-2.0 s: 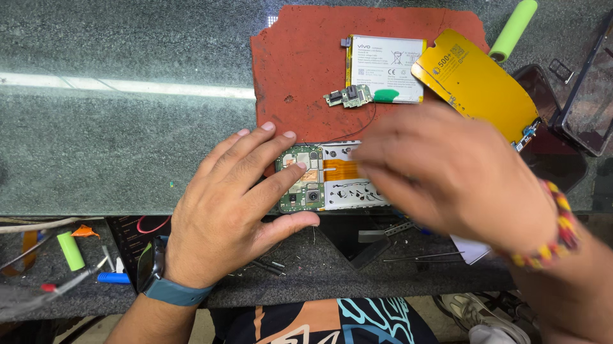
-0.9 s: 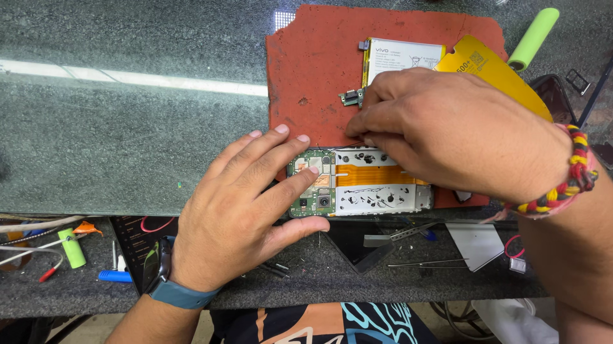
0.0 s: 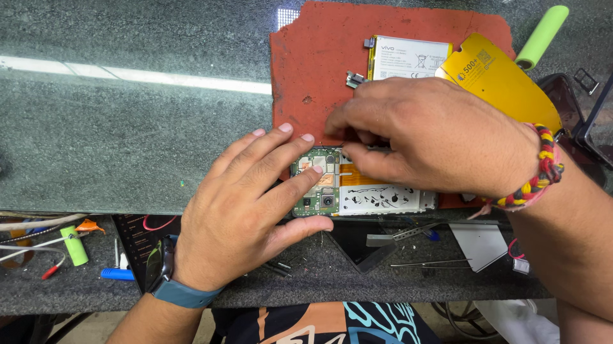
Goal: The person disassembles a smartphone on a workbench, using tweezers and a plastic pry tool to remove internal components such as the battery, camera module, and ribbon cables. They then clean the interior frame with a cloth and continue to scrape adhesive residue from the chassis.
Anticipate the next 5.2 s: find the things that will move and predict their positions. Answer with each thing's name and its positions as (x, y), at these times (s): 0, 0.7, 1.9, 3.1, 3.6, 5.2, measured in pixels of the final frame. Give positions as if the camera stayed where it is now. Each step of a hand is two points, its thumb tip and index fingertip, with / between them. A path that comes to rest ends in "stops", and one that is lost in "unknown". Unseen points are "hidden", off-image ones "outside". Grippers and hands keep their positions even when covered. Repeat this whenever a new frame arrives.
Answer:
small green circuit board with antenna wire: (356, 80) (382, 63) (390, 60) stops
small strip of pale tape: (379, 240) (379, 240) (377, 240) hidden hidden (357, 163)
left hand: (329, 231)/(317, 172) (328, 231)/(315, 168) (313, 218)/(309, 171) (317, 219)/(311, 173) (324, 229)/(315, 178) unknown
right hand: (349, 155)/(339, 133) (360, 165)/(335, 141) (408, 247)/(412, 240) (360, 234)/(379, 222) (371, 271)/(368, 253) (362, 156)/(383, 144)

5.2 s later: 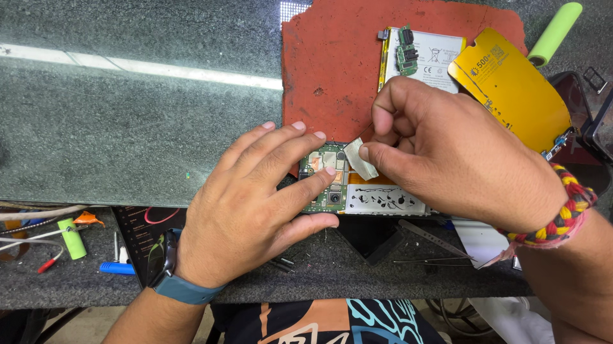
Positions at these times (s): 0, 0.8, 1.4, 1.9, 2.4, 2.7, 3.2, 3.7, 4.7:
small strip of pale tape: (361, 159) (350, 167) (351, 166) (355, 163) (359, 158) (376, 150) (369, 151) (361, 163) (402, 145)
right hand: (367, 152)/(388, 140) (360, 160)/(378, 142) (365, 154)/(377, 124) (365, 152)/(380, 122) (372, 146)/(383, 127) (385, 142)/(360, 103) (372, 155)/(358, 138) (368, 160)/(355, 146) (412, 137)/(405, 114)

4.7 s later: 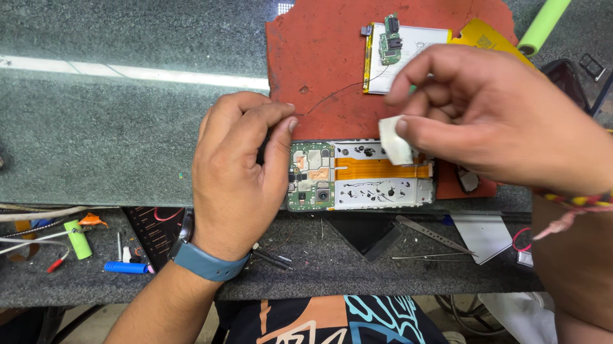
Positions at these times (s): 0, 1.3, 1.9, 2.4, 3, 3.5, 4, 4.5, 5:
smartphone chassis: (359, 175) (354, 172) (351, 173) (353, 174) (354, 175) (354, 175) (350, 173) (345, 173) (353, 167)
small strip of pale tape: (395, 140) (396, 247) stops
left hand: (291, 125)/(287, 112) (299, 158)/(298, 140) (303, 160)/(302, 143) (308, 164)/(309, 148) (311, 164)/(313, 150) (313, 169)/(315, 155) (308, 171)/(307, 153) (305, 201)/(304, 172) (304, 218)/(307, 176)
right hand: (408, 132)/(400, 109) (437, 219)/(445, 199) outside outside outside (200, 0)/outside (353, 73)/(349, 49) (398, 224)/(398, 198) (409, 201)/(412, 188)

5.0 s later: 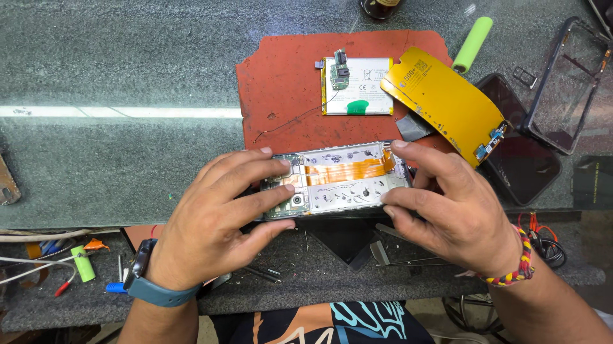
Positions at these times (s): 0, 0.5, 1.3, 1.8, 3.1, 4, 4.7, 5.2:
smartphone chassis: (333, 181) (327, 182) (327, 170) (328, 232) (337, 175) (331, 172) (329, 173) (331, 179)
metal tweezers with perforated handle: (388, 230) (388, 230) (388, 230) (388, 230) (388, 230) (407, 237) (538, 242) (463, 252)
left hand: (290, 231)/(290, 191) (286, 222)/(285, 188) (274, 166)/(267, 137) (245, 246)/(269, 239) (287, 184)/(263, 114) (340, 237)/(355, 198) (353, 212)/(363, 168) (362, 223)/(382, 183)
right hand: (390, 209)/(390, 195) (401, 200)/(404, 187) (396, 166)/(400, 133) (399, 222)/(393, 195) (394, 182)/(405, 140) (421, 257)/(415, 233) (491, 252)/(524, 226) (428, 218)/(446, 217)

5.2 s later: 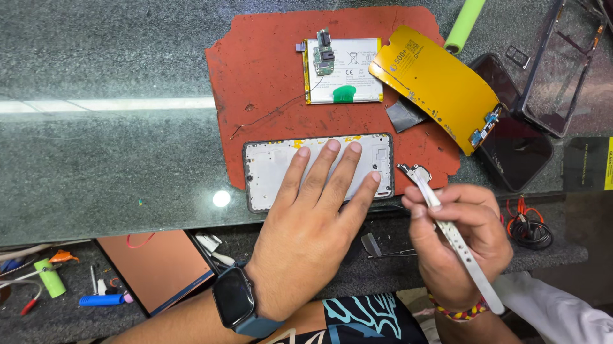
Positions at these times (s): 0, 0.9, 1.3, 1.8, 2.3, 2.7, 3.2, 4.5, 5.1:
metal tweezers with perforated handle: (460, 247) (460, 257) (459, 260) (450, 251) (449, 248) (451, 254) (452, 236) (450, 211) (459, 194)
left hand: (353, 217)/(372, 174) (361, 219)/(377, 176) stops
right hand: (418, 207)/(438, 206) (413, 213)/(435, 210) (413, 214)/(436, 213) (408, 201)/(428, 206) (408, 199)/(425, 201) (407, 196)/(424, 197) (409, 191)/(425, 194) (411, 167)/(424, 169) (412, 157)/(426, 154)

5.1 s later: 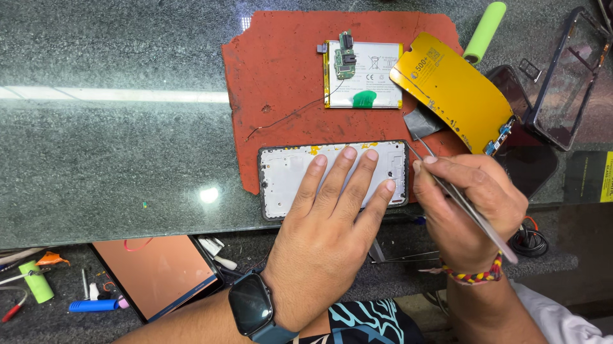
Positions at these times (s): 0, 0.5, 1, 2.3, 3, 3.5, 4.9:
smartphone chassis: (333, 180) (334, 180) (334, 180) (339, 179) (339, 179) (341, 178) (346, 176)
metal tweezers with perforated handle: (465, 203) (477, 192) (472, 195) (426, 177) (403, 176) (370, 174) (370, 166)
left hand: (368, 227)/(386, 182) (366, 226)/(386, 183) (366, 226)/(386, 183) (372, 236)/(378, 183) (372, 239)/(379, 187) (374, 240)/(383, 188) (379, 238)/(387, 187)
right hand: (416, 164)/(432, 161) (421, 160)/(436, 156) (416, 164)/(427, 159) (362, 169)/(364, 156) (342, 170)/(340, 156) (324, 172)/(316, 158) (321, 164)/(317, 152)

